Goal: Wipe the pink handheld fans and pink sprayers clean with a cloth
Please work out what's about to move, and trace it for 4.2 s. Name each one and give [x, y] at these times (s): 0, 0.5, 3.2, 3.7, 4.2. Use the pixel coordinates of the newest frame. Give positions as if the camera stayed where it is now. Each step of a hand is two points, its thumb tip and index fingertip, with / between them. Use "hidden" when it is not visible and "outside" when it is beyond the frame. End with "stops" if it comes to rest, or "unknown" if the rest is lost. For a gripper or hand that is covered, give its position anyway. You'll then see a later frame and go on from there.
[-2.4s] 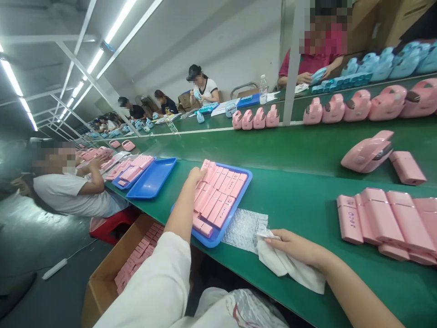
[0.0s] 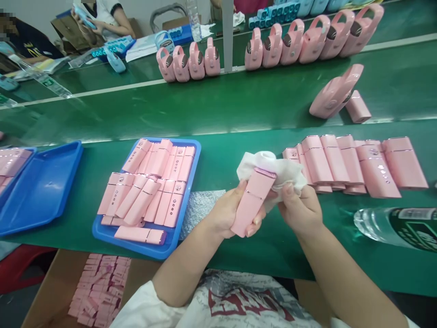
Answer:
white cloth: [277, 173] [279, 161] hidden [262, 165] hidden
pink sprayer with silver band: [253, 200] [257, 193] hidden [255, 187] [252, 197]
left hand: [244, 175]/[277, 196] [261, 188]/[266, 187] unknown
right hand: [284, 183]/[257, 178] [280, 177]/[262, 157] unknown

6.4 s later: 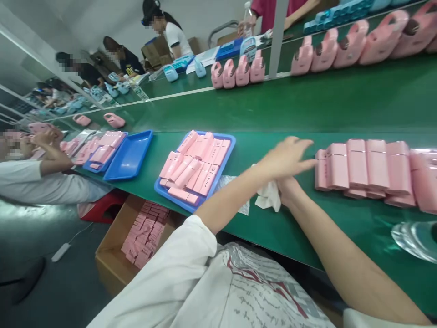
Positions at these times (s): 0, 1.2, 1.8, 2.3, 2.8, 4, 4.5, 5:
white cloth: hidden [309, 152] [266, 154] [304, 142] [299, 162] [297, 161] [309, 149] [289, 143]
pink sprayer with silver band: [203, 146] [279, 165] [274, 158] [278, 165] [274, 156] [283, 167] [281, 165] [273, 171]
left hand: [310, 159]/[307, 142] [277, 152]/[283, 169] [261, 151]/[270, 166] [247, 144]/[288, 164] [267, 148]/[283, 158] [271, 150]/[294, 169] [273, 154]/[292, 165] [268, 153]/[278, 169]

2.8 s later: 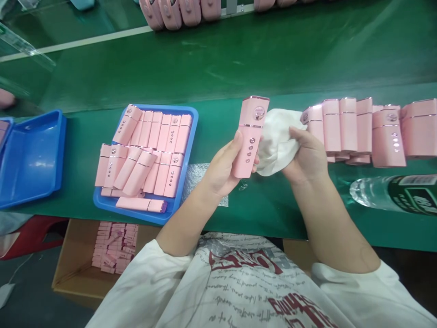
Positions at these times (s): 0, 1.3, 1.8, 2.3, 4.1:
white cloth: [278, 139] [284, 144] [297, 123] [273, 118] [249, 155]
pink sprayer with silver band: [250, 137] [266, 147] [261, 145] [248, 154] [350, 127]
left hand: [242, 128]/[263, 139] [247, 129]/[277, 152] [248, 134]/[273, 146] [241, 133]/[255, 152] unknown
right hand: [287, 128]/[276, 122] [307, 120]/[265, 143] [303, 128]/[282, 119] [256, 163]/[243, 145] [253, 144]/[253, 136]

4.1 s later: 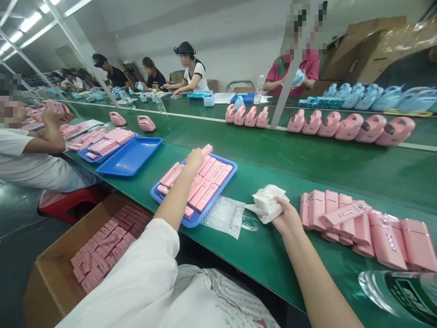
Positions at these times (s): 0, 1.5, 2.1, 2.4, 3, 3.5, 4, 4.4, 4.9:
white cloth: [268, 203] [292, 200] [292, 197] [294, 199] [292, 200] [291, 203] [297, 204] [300, 204] [296, 205]
pink sprayer with silver band: hidden [239, 185] [276, 184] [274, 190] [270, 195] [270, 196] [273, 203] stops
right hand: [273, 196]/[274, 192] [303, 193]/[308, 192] [301, 191]/[303, 186] [299, 191]/[299, 185] [295, 191]/[294, 187] [298, 193]/[311, 180] [300, 191]/[297, 191] [310, 190]/[304, 195] [298, 188]/[295, 186]

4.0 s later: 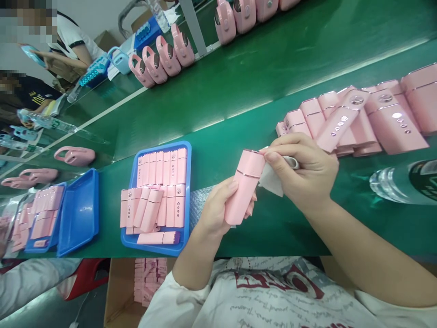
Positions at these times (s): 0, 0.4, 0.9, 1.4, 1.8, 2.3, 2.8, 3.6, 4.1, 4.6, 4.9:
white cloth: [272, 178] [275, 169] [271, 180] [271, 160] [262, 132] [280, 148] [279, 159] [270, 169] [255, 186] [261, 181] [260, 182]
pink sprayer with silver band: [244, 187] [241, 185] [240, 186] [225, 171] [233, 188] [250, 185] [239, 171] [239, 173] [239, 166] stops
left hand: [239, 180]/[253, 192] [234, 179]/[250, 184] [235, 179]/[252, 183] [198, 167]/[233, 163] [201, 182]/[243, 160] [214, 188]/[254, 167] [252, 189]/[232, 161] [247, 189]/[234, 163] [238, 181]/[231, 161] [237, 182]/[231, 160] [234, 182]/[228, 159]
right hand: [266, 154]/[262, 156] [279, 140]/[275, 152] [260, 154]/[257, 148] [272, 150]/[267, 130] [233, 193]/[215, 179] [304, 123]/[279, 123] [280, 139]/[270, 133] [283, 149]/[277, 154] [240, 176]/[248, 185] [261, 162]/[260, 175] [243, 171]/[245, 165]

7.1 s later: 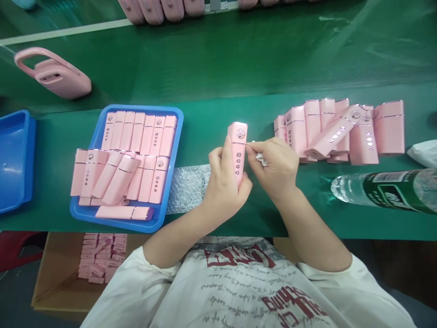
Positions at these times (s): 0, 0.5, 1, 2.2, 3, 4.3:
white cloth: [261, 159] [263, 158] [273, 159] [270, 157] [266, 171] [265, 133]
pink sprayer with silver band: [237, 153] [240, 155] [241, 152] [241, 152] [224, 146] [233, 168]
left hand: [240, 175]/[236, 134] [244, 177]/[239, 136] [247, 177]/[240, 134] [245, 175]/[239, 134] [226, 165]/[228, 142] [212, 137]/[249, 161]
right hand: [248, 147]/[245, 153] [248, 147]/[247, 157] [255, 149]/[246, 146] [261, 144]/[254, 151] [259, 140]/[254, 144] [241, 176]/[221, 164]

